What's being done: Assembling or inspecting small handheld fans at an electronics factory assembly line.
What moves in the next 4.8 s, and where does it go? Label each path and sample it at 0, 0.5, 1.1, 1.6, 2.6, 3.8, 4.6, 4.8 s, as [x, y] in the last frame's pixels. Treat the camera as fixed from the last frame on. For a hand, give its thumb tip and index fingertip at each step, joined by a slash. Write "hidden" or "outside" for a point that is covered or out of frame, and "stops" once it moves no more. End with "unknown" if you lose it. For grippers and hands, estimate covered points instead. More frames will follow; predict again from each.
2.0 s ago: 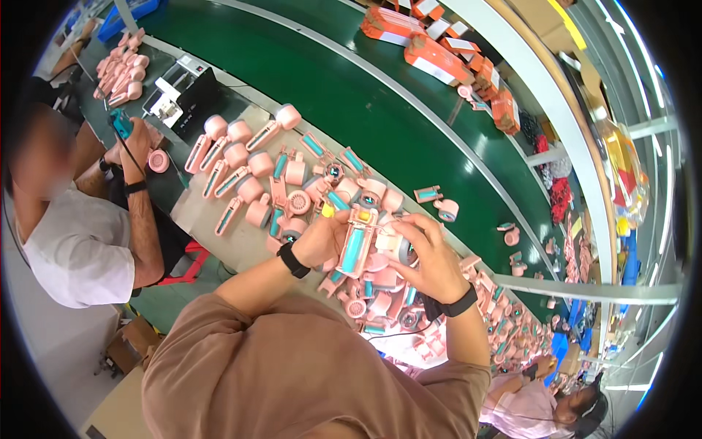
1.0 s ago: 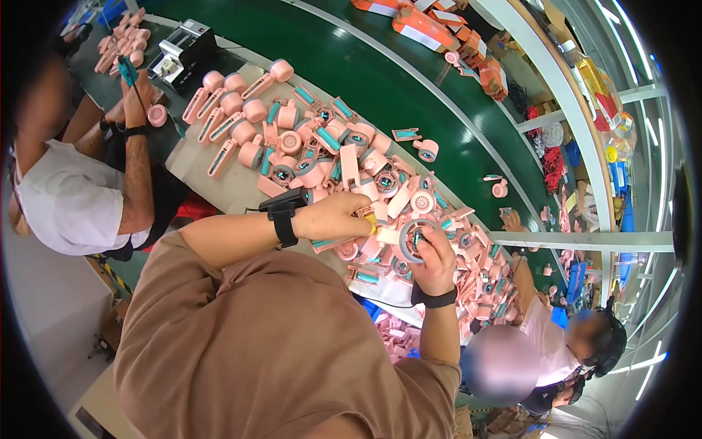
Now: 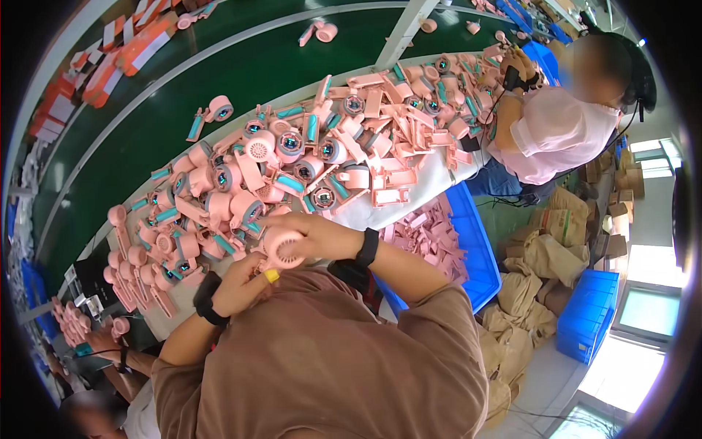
pink handheld fan: [278, 251] [250, 218] [210, 227] [192, 247] [158, 247] [110, 282] stops
pink handheld fan: [212, 115] [212, 115] [212, 115] [212, 115] [212, 115] [170, 146] [244, 236] [255, 238]
pink fan handle cover: hidden [399, 179] [266, 226] [217, 236] [188, 251] [116, 296] stops
left hand: [269, 273]/[265, 270] [247, 227]/[254, 217] [218, 235]/[225, 218] [213, 247]/[208, 227] [183, 234]/[184, 220] [111, 246]/[107, 238] [181, 253]/[201, 244] [194, 255]/[212, 250]
right hand: [293, 250]/[272, 221] [391, 185]/[417, 194] [276, 228]/[266, 213] [227, 255]/[205, 225] [219, 237]/[222, 228] [165, 137]/[143, 142] [244, 235]/[233, 206] [256, 255]/[243, 202]

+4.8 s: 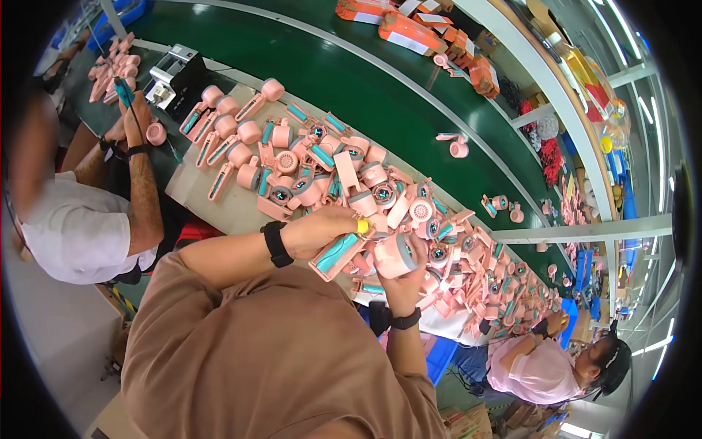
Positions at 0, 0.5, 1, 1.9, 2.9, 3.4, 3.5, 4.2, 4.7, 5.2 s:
pink handheld fan: [371, 251] [389, 261] [363, 249] [378, 223] [360, 225] [364, 219] [363, 218] [351, 197] [352, 192] [212, 90]
pink fan handle cover: hidden hidden hidden hidden [431, 296] [372, 254] [366, 247] [355, 231] [363, 230] [292, 187]
left hand: [364, 223]/[371, 234] [368, 258]/[368, 245] [353, 270]/[355, 256] [396, 233]/[402, 233] [374, 235]/[379, 233] [376, 232]/[385, 231] [374, 232]/[383, 230] [367, 209]/[377, 201] [355, 198]/[363, 196] [219, 98]/[214, 101]
right hand: [375, 266]/[410, 234] [400, 273]/[428, 254] [385, 277]/[402, 234] [401, 262]/[403, 259] [414, 303]/[431, 298] [382, 277]/[406, 250] [380, 268]/[408, 242] [384, 251]/[381, 235] [360, 237]/[355, 234] [439, 201]/[445, 179]

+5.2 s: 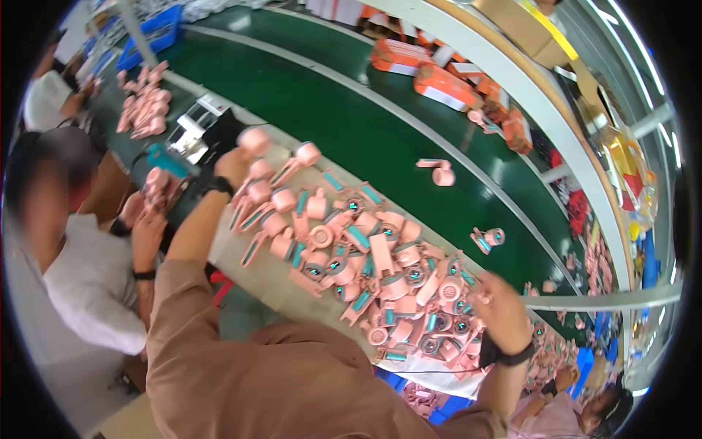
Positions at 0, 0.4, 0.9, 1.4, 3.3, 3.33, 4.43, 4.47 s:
pink handheld fan: [248, 147] [230, 175] [236, 171] stops
pink handheld fan: [439, 172] [439, 172] [431, 194] [400, 299] [386, 344] [392, 339] [395, 300] [394, 300]
pink fan handle cover: [327, 265] [276, 227] [225, 186] stops
left hand: [255, 159]/[249, 160] [229, 179]/[224, 177] [295, 193]/[301, 188] [380, 281]/[395, 288] [386, 361]/[383, 353] [394, 356]/[392, 352] [401, 311]/[409, 304] [400, 311]/[408, 304]
right hand: [470, 299]/[479, 276] [444, 182]/[462, 177] [449, 204]/[446, 182] [438, 314]/[437, 295] [420, 361]/[421, 344] [432, 359]/[432, 348] [409, 350]/[439, 331] [408, 349]/[439, 331]

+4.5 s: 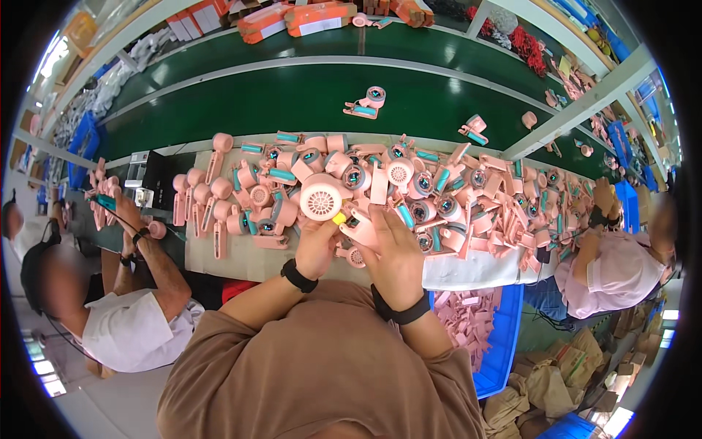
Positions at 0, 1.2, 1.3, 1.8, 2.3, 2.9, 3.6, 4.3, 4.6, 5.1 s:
pink handheld fan: [331, 209] [325, 213] [320, 210] [319, 207] [318, 193] [171, 136] [203, 160] [195, 159] stops
pink handheld fan: [369, 102] [369, 102] [369, 102] [369, 102] [369, 102] [369, 102] [325, 113] [312, 168] [333, 218] [369, 248]
pink fan handle cover: [363, 229] [390, 212] [359, 233] [352, 225] [364, 218] hidden hidden [186, 173] stops
left hand: [337, 215]/[345, 205] [329, 220]/[339, 208] [328, 217]/[336, 205] [337, 217]/[337, 200] [330, 202]/[337, 192] [180, 141]/[180, 144] [201, 169]/[197, 166] [283, 178]/[307, 164] [289, 193]/[314, 199] [343, 246]/[350, 248]
right hand: [365, 248]/[377, 211] [378, 228]/[395, 193] [364, 252]/[371, 210] [352, 237]/[358, 199] [361, 230]/[363, 223] [373, 194]/[362, 155] [332, 111]/[323, 91] [326, 176]/[310, 127] [363, 199]/[344, 198] [402, 229]/[391, 232]

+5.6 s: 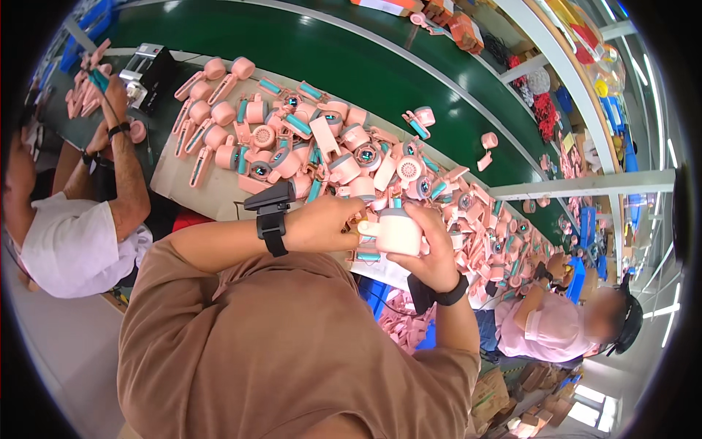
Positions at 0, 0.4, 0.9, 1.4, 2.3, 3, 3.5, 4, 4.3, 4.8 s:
pink handheld fan: [382, 230] [384, 234] [382, 235] [380, 233] [370, 197] [358, 192] [357, 198] [342, 191] [340, 193] [352, 181]
pink fan handle cover: hidden hidden hidden hidden hidden [403, 269] [407, 262] [428, 266] stops
pink fan handle cover: hidden hidden hidden hidden hidden hidden hidden [321, 240] [317, 236] [334, 221]
left hand: [357, 235]/[356, 219] [365, 229]/[367, 225] [359, 235]/[364, 232] [355, 242]/[361, 223] [371, 200]/[371, 206] [363, 198]/[371, 196] [361, 209]/[371, 202] [348, 212]/[356, 193] [342, 217]/[351, 201] [354, 202]/[364, 184]
right hand: [389, 254]/[408, 206] [409, 237]/[420, 223] [407, 240]/[415, 229] [390, 255]/[412, 201] [454, 269]/[463, 262] [399, 279]/[400, 278] [399, 268]/[416, 256] [359, 257]/[381, 233] [354, 253]/[379, 226] [369, 241]/[391, 212]

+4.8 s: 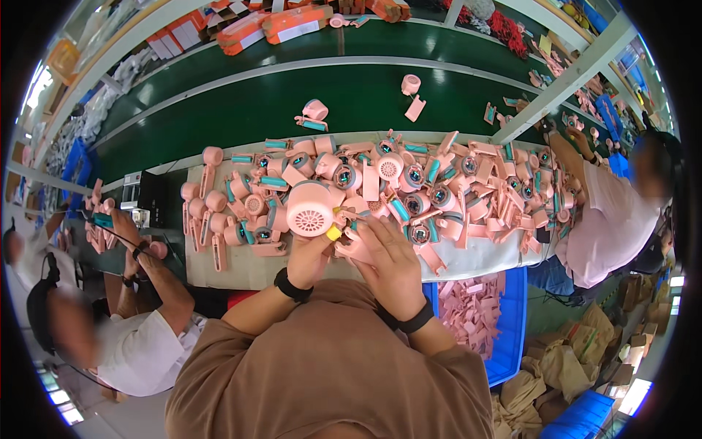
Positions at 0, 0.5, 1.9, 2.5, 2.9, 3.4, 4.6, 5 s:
pink handheld fan: [321, 214] [311, 213] [188, 221] [176, 224] [176, 224] [176, 224] hidden hidden
pink handheld fan: [313, 115] [313, 115] [313, 115] [300, 139] [333, 192] [356, 217] [372, 224] [358, 210]
pink fan handle cover: [355, 246] [348, 227] hidden [176, 239] [176, 239] [176, 239] hidden hidden
left hand: [332, 232]/[336, 211] [331, 225]/[331, 206] [188, 225]/[183, 227] [240, 175]/[246, 164] [270, 207]/[300, 193] [292, 216]/[312, 204] [348, 254]/[339, 240] [349, 217]/[356, 222]
right hand: [364, 259]/[365, 226] [354, 243]/[356, 207] [315, 119]/[304, 102] [287, 142]/[268, 119] [316, 192]/[293, 155] [374, 216]/[355, 192] [363, 243]/[341, 205] [369, 197]/[367, 164]

